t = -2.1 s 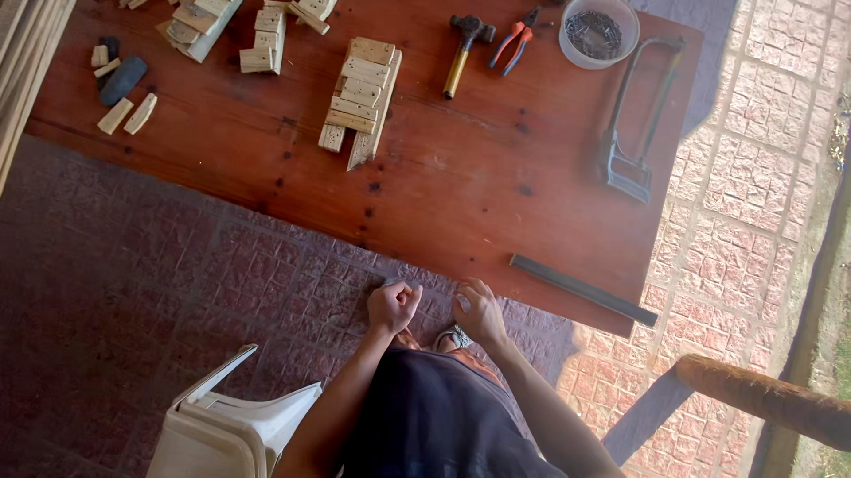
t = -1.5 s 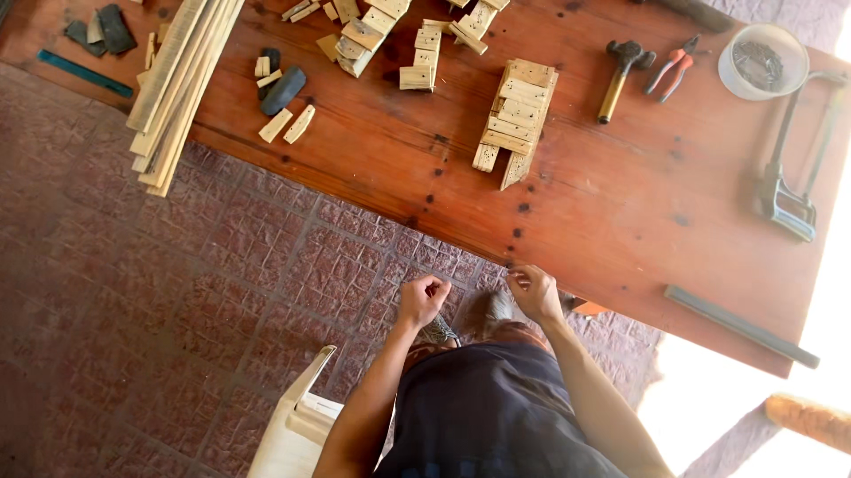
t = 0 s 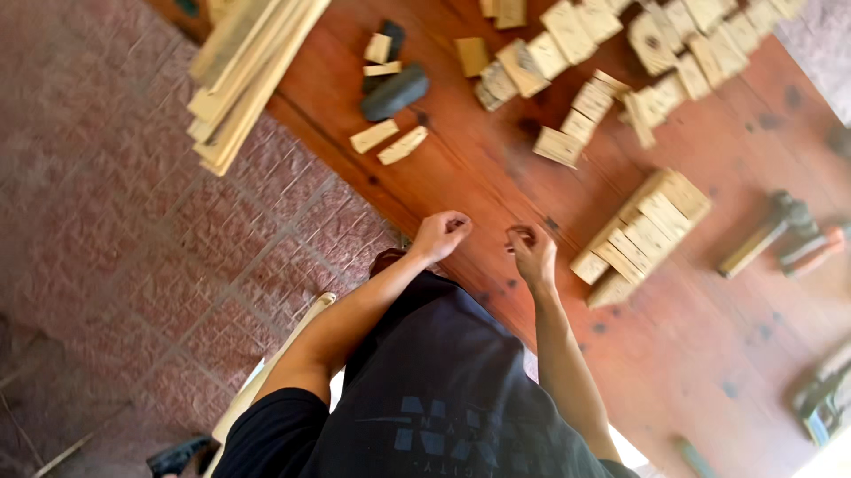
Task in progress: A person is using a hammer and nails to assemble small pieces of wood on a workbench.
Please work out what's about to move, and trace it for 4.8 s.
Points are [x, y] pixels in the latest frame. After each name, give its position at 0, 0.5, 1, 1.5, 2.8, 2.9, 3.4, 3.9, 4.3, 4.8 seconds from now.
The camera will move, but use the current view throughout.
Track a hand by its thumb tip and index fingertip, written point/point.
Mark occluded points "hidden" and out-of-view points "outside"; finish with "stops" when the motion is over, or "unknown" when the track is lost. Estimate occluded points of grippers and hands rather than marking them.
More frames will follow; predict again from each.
small flat wooden slat with holes: [374, 135] [374, 135] [445, 148] [546, 251] [610, 274] [609, 272] [606, 269] stops
left hand: [473, 227]/[470, 220] [358, 157]/[349, 152] [416, 165]/[418, 140] [525, 243]/[530, 229] [592, 270]/[600, 244] [596, 266]/[600, 242] [595, 266]/[599, 239] [600, 269]/[605, 237] [677, 312]/[694, 296] [765, 346]/[765, 332]
right hand: [516, 230]/[517, 227] [399, 144]/[403, 119] [459, 167]/[474, 138] [560, 272]/[573, 262] [625, 288]/[615, 296] [620, 288]/[613, 296] [610, 290]/[625, 284] [611, 291]/[627, 283] [645, 314]/[654, 309] [755, 351]/[753, 348]

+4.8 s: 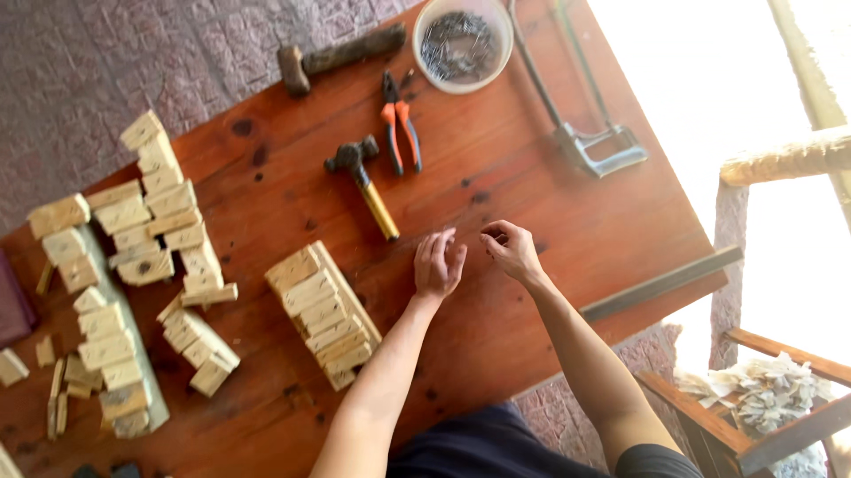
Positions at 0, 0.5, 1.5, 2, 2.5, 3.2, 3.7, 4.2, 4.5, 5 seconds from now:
round plastic tub of nails: [463, 41] [461, 26] [474, 110] [474, 115] [475, 108] [322, 162] [283, 195] stops
yellow-handled ball-peen hammer: [367, 187] [367, 187] [367, 187] [367, 187] [367, 187] [367, 187] [367, 187] [365, 180] [354, 162] [354, 162]
orange-handled pliers: [398, 121] [398, 121] [398, 121] [398, 121] [398, 121] [398, 121] [398, 121] [398, 121] [398, 121] [425, 123]
left hand: [464, 247]/[456, 232] [463, 240]/[455, 229] [465, 244]/[456, 234] [465, 245]/[455, 235] [464, 244]/[453, 235] [369, 300]/[365, 292] [284, 332]/[280, 327] [260, 305]/[256, 301] [266, 306]/[261, 299] [269, 307]/[264, 300]
right hand: [482, 236]/[483, 231] [455, 71]/[453, 69] [454, 139]/[453, 134] [458, 121]/[458, 122] [452, 176]/[453, 151] [342, 216]/[337, 218] [318, 239]/[305, 236] [366, 209]/[376, 189] [349, 170]/[366, 166] [421, 160]/[438, 124]

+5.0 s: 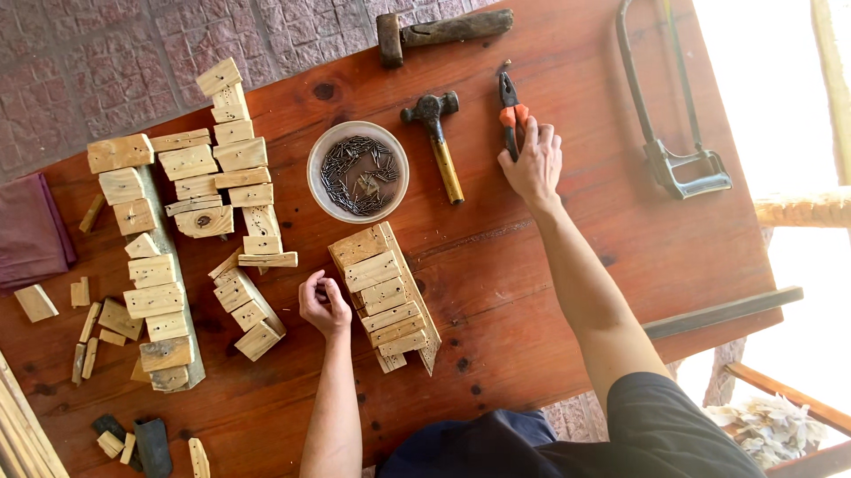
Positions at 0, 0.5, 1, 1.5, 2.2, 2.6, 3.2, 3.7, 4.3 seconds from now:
round plastic tub of nails: [358, 171] [358, 171] [358, 171] [358, 171] [358, 171] [358, 171] [365, 163] [377, 165] [377, 165]
yellow-handled ball-peen hammer: [439, 146] [437, 143] [457, 133] [473, 146] stops
orange-handled pliers: [513, 117] [527, 127] stops
dark-handled club hammer: [443, 32] [443, 32] [443, 32] [428, 36] [571, 85] [607, 104] stops
right hand: [504, 154]/[530, 120] [437, 170]/[451, 142] [458, 150]/[475, 140] [459, 40]/[464, 24] [579, 122]/[597, 113] [460, 187]/[460, 184] [340, 224]/[344, 216] [354, 180]/[346, 178] [416, 262]/[413, 255]

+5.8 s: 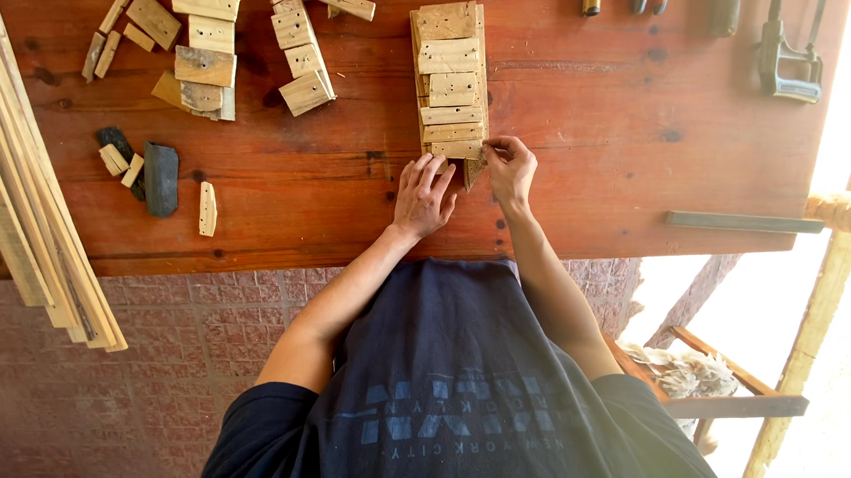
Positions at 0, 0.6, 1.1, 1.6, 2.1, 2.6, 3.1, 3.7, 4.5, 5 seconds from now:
yellow-handled ball-peen hammer: [590, 7] [590, 7] [590, 7] [590, 7] [590, 7] [590, 7] [590, 7] outside [521, 177] [505, 167]
left hand: [454, 194]/[453, 165] [458, 198]/[457, 159] [457, 199]/[456, 159] [454, 198]/[454, 160] [454, 198]/[453, 165] [522, 214]/[528, 197] [559, 186]/[547, 138] [573, 164]/[573, 143] [473, 151]/[471, 151] [473, 151]/[473, 153]
right hand: [486, 146]/[488, 141] [473, 149]/[471, 147] [468, 153]/[466, 152] [466, 155]/[466, 153] [485, 167]/[484, 159] [527, 184]/[529, 181] [588, 21]/[607, 13] outside [511, 200]/[520, 211] [497, 196]/[511, 198]

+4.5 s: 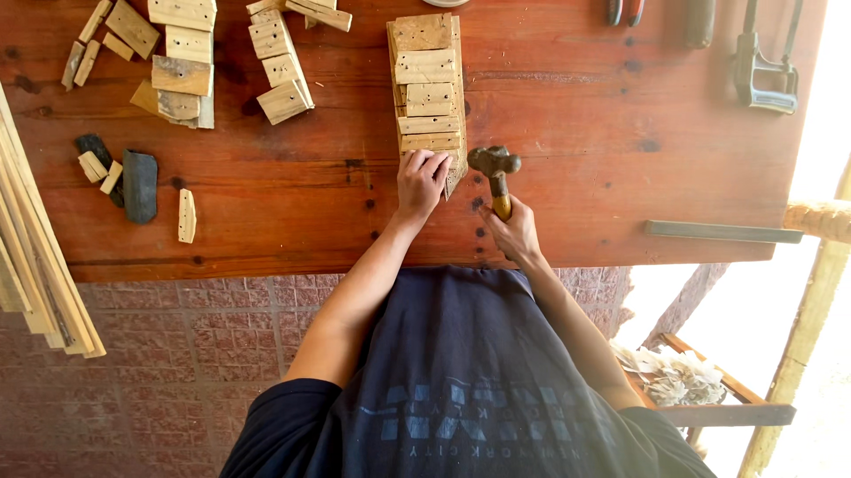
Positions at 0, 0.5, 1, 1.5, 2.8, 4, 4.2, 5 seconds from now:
yellow-handled ball-peen hammer: [497, 183] [479, 175] [477, 172] [477, 172] [478, 172] [494, 163] [477, 176] [531, 196]
left hand: [447, 158]/[445, 157] [448, 158]/[448, 159] [451, 158]/[449, 159] [451, 159]/[447, 158] [438, 172]/[430, 155] [437, 172]/[429, 154] [436, 173]/[431, 154] [451, 157]/[438, 152]
right hand: [486, 206]/[494, 217] [471, 202]/[486, 204] [469, 198]/[483, 200] [469, 200]/[485, 201] [464, 200]/[477, 204] [475, 190]/[481, 197] [475, 197]/[481, 201] [513, 216]/[518, 223]

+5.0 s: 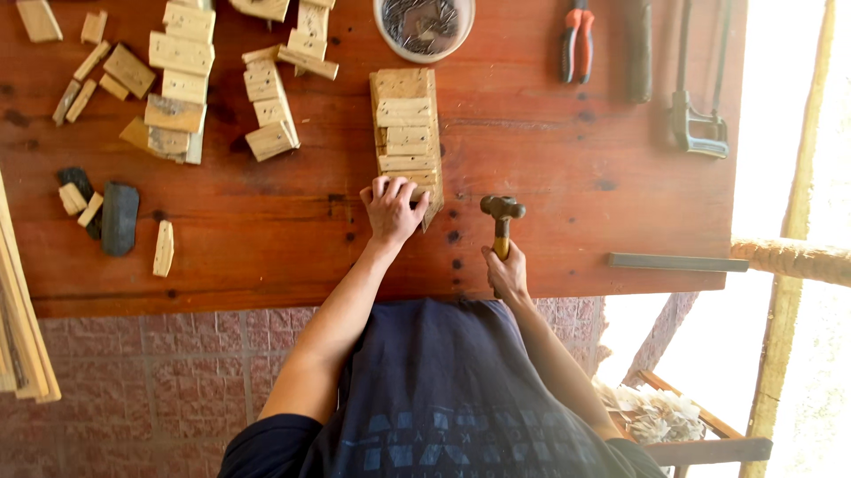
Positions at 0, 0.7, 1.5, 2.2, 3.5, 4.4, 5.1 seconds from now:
yellow-handled ball-peen hammer: [501, 230] [510, 174] [517, 102] [513, 82] [528, 63] stops
left hand: [427, 194]/[416, 189] [433, 202]/[432, 189] [520, 173]/[503, 130] [514, 167]/[500, 132] [361, 125]/[357, 119] [367, 134]/[369, 129] [374, 160]/[376, 161]
right hand: [486, 248]/[490, 255] [507, 203]/[514, 184] [522, 130]/[532, 106] [510, 107]/[529, 76] [450, 96]/[447, 92] [419, 37]/[419, 39] [422, 195]/[429, 193]

